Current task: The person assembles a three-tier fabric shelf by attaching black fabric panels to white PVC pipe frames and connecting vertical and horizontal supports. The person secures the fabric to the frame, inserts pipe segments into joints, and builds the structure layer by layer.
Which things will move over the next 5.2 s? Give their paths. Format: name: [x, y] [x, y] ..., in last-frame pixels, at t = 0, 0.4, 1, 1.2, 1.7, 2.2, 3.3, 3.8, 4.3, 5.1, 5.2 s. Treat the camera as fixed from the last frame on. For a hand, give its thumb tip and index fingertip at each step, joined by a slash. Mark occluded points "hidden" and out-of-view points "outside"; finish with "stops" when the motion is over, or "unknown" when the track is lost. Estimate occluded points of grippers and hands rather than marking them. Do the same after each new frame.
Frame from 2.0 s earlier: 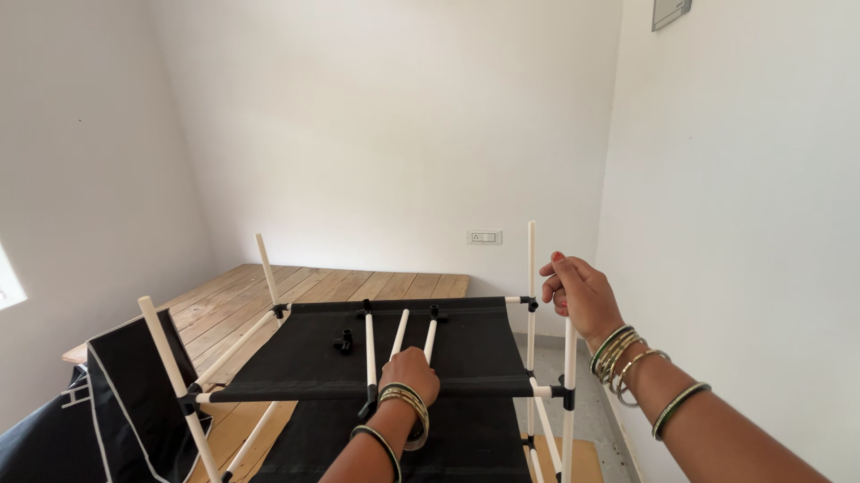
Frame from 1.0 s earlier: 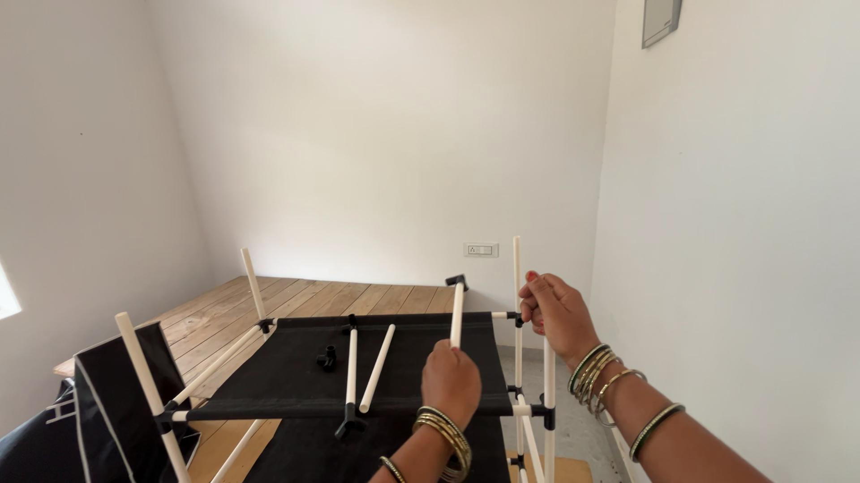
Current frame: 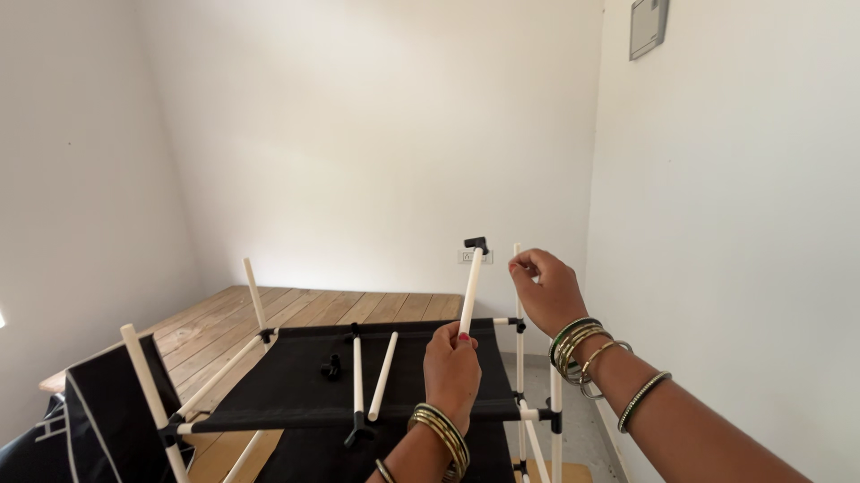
white pipe with one black end connector: [468, 307] [441, 323] [442, 320] [443, 332] [440, 357] [437, 369] [420, 349] stops
black plastic corner connector: [331, 366] [331, 366] [331, 366] [331, 366] [331, 366] [343, 356] [439, 314] [494, 280] [542, 267] stops
left hand: [463, 336]/[473, 333] [455, 360]/[451, 347] [411, 299]/[410, 298] [387, 305]/[394, 308] [344, 341]/[350, 342] [359, 354]/[354, 355] [445, 312]/[448, 330] [492, 282]/[496, 304] [539, 271]/[537, 293] [540, 281]/[538, 290] [535, 283]/[535, 281]
right hand: [514, 266]/[514, 271] [450, 317]/[455, 330] [453, 327]/[450, 334] [454, 333]/[455, 343] [451, 356]/[454, 367] [453, 366]/[459, 371] [466, 309]/[464, 307] [523, 279]/[508, 275] [560, 268]/[544, 262] [560, 268]/[550, 258] [561, 270]/[552, 259]

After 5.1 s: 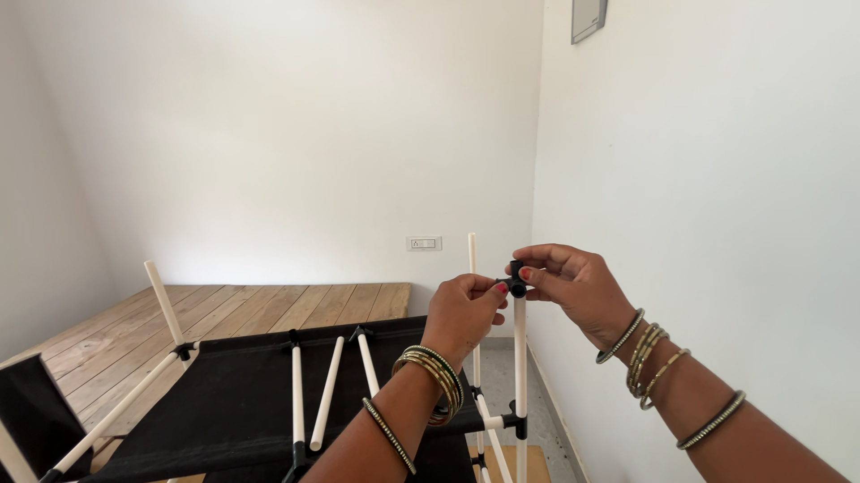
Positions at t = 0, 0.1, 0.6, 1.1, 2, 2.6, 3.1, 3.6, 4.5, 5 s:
black plastic corner connector: [516, 279] [516, 280] [515, 277] [517, 281] [517, 278] [534, 271] [563, 268] [560, 270] [555, 272] [540, 271]
left hand: [506, 285]/[503, 293] [500, 287]/[499, 283] [519, 290]/[510, 279] [516, 294]/[510, 285] [512, 291]/[511, 286] [482, 283]/[493, 270] [449, 330]/[464, 332] [496, 353]/[505, 350] [535, 291]/[528, 274] [537, 285]/[533, 279]
right hand: [526, 269]/[515, 257] [528, 271]/[516, 259] [526, 274]/[521, 260] [526, 282]/[515, 262] [529, 286]/[519, 262] [542, 276]/[536, 250] [565, 265]/[566, 255] unknown

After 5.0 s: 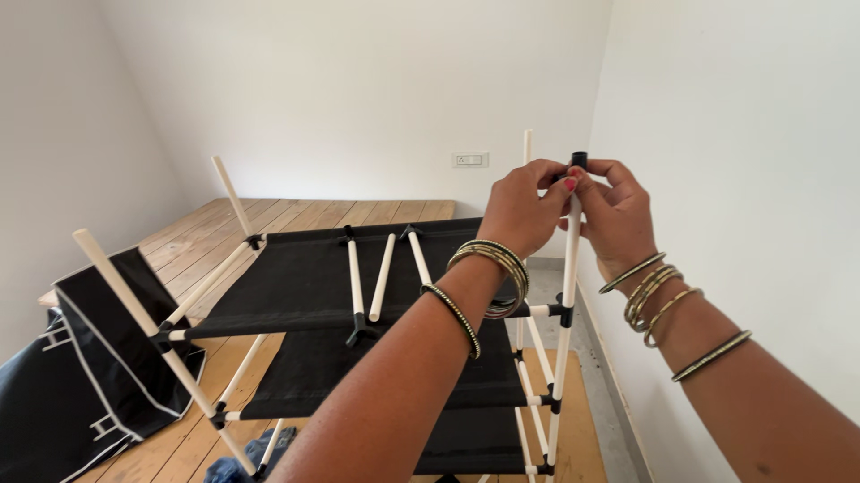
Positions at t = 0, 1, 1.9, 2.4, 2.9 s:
right hand: [576, 173]/[573, 170] [574, 185]/[554, 189] [573, 192]/[549, 197] [569, 206]/[552, 202] [570, 218]/[557, 210]

